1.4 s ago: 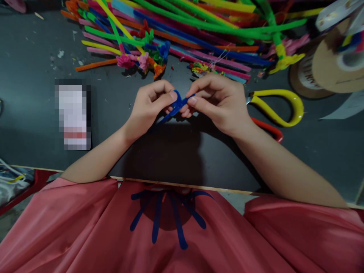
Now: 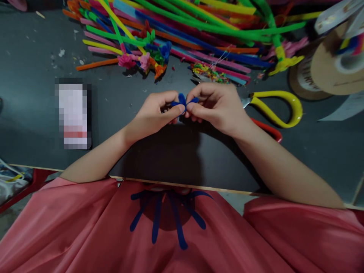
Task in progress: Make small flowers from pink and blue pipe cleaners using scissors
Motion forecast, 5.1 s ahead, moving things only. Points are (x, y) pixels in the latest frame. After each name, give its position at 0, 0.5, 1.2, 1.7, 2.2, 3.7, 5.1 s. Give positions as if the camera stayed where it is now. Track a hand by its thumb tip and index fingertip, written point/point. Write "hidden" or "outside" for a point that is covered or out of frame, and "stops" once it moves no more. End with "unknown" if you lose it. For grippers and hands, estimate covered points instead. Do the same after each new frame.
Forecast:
blue pipe cleaner flower: (184, 104) (183, 107) (181, 101) (183, 106) (180, 112) (180, 103) (181, 108)
left hand: (187, 107)/(180, 116) (186, 108)/(183, 117) (180, 104)/(173, 111) (180, 110)/(173, 116) (183, 116)/(177, 121) (182, 105)/(174, 112) (180, 102)/(167, 116)
right hand: (182, 110)/(187, 107) (185, 108)/(181, 109) (181, 103)/(185, 105) (183, 109)/(187, 106) (186, 116)/(181, 117) (181, 104)/(184, 105) (186, 100)/(187, 108)

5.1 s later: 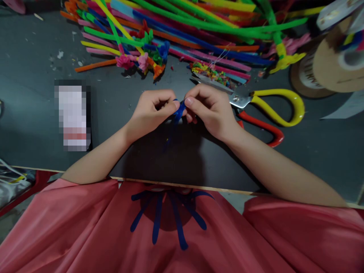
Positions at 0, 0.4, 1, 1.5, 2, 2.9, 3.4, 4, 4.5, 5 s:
blue pipe cleaner flower: (180, 108) (181, 108) (178, 96) (176, 99) (180, 105) (183, 105) (183, 100) (180, 107) (178, 108) (180, 103)
left hand: (179, 102)/(167, 116) (183, 101)/(176, 113) (180, 94)/(177, 99) (178, 98)/(170, 107) (183, 107)/(173, 113) (188, 111)/(177, 116) (185, 99)/(176, 115) (180, 101)/(168, 119) (183, 96)/(178, 106) (179, 93)/(177, 104)
right hand: (185, 100)/(186, 108) (186, 96)/(188, 106) (175, 111)/(183, 119) (190, 97)/(195, 99) (192, 97)/(193, 100) (190, 96)/(195, 109) (187, 94)/(189, 94) (188, 104)/(184, 97) (186, 105)/(184, 100) (188, 99)/(187, 96)

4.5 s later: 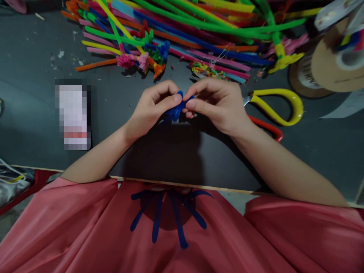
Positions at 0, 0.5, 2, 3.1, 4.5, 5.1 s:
left hand: (183, 95)/(178, 105) (179, 92)/(177, 103) (183, 113)/(177, 118) (180, 109)/(175, 115) (182, 106)/(172, 115) (179, 102)/(170, 110)
right hand: (186, 104)/(184, 99) (188, 98)/(187, 95) (187, 113)/(185, 118) (182, 107)/(182, 108) (180, 103)/(184, 105) (189, 94)/(186, 107)

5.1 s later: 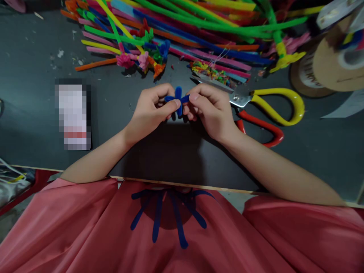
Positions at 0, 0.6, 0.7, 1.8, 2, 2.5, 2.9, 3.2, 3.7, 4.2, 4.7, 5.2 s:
blue pipe cleaner flower: (179, 101) (177, 100) (178, 100) (186, 96) (186, 97) (189, 95) (190, 95) (190, 98) (188, 93) (177, 87) (176, 91) (178, 94)
left hand: (179, 102)/(170, 110) (178, 99)/(168, 108) (178, 100)/(169, 108) (176, 102)/(170, 110) (177, 96)/(172, 108) (172, 98)/(171, 109) (177, 89)/(176, 96) (181, 91)/(180, 96) (177, 87)/(182, 87) (177, 91)/(179, 87) (178, 92)/(177, 95) (181, 95)/(175, 100)
right hand: (189, 94)/(186, 107) (189, 99)/(182, 106) (193, 93)/(184, 104) (190, 94)/(190, 96) (188, 95)/(189, 99) (190, 93)/(192, 97) (191, 96)/(193, 100) (192, 99)/(195, 103) (190, 95)/(193, 98) (191, 89)/(188, 91) (184, 95)/(188, 97) (182, 101)/(188, 107)

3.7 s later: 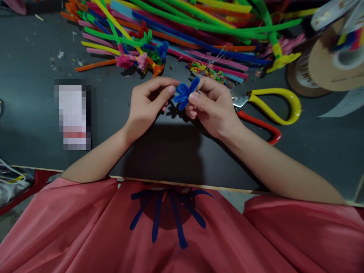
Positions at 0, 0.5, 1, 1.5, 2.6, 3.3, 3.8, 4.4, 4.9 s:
blue pipe cleaner flower: (186, 93) (176, 87) (175, 91) (176, 94) (176, 92) (179, 101) (176, 96) (183, 91) (186, 96)
left hand: (175, 87)/(181, 87) (175, 91)/(177, 88) (177, 92)/(176, 95) (179, 95)/(174, 100) (179, 95)/(178, 91) (182, 100)/(177, 105) (176, 95)/(171, 98) (175, 88)/(173, 101) (180, 101)/(176, 111)
right hand: (188, 95)/(191, 98) (189, 89)/(186, 91) (182, 95)/(186, 97) (180, 101)/(186, 107) (187, 91)/(190, 99) (187, 93)/(189, 100) (182, 100)/(185, 107) (186, 93)/(190, 103) (186, 94)/(186, 103)

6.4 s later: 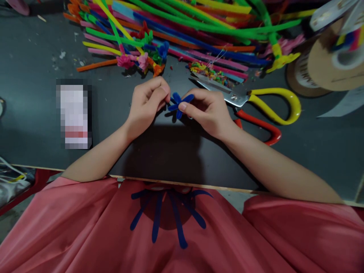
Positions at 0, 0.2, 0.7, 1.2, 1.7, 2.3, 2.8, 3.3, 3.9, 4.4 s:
blue pipe cleaner flower: (179, 105) (178, 107) (177, 109) (181, 101) (181, 93) (177, 91) (176, 94) (142, 69) (153, 71) (167, 85)
left hand: (172, 84)/(167, 104) (176, 88)/(167, 104) (173, 98)/(167, 110) (173, 90)/(167, 107) (175, 90)/(166, 105) (178, 93)/(179, 89) (179, 94)/(173, 101) (142, 63)/(143, 70) (161, 76)/(157, 68) (173, 85)/(173, 87)
right hand: (176, 108)/(181, 112) (174, 110)/(180, 114) (171, 112)/(178, 114) (178, 103)/(182, 110) (193, 89)/(188, 101) (183, 97)/(184, 103) (185, 96)/(186, 103) (181, 152)/(178, 159) (183, 95)/(177, 95) (184, 98)/(181, 93)

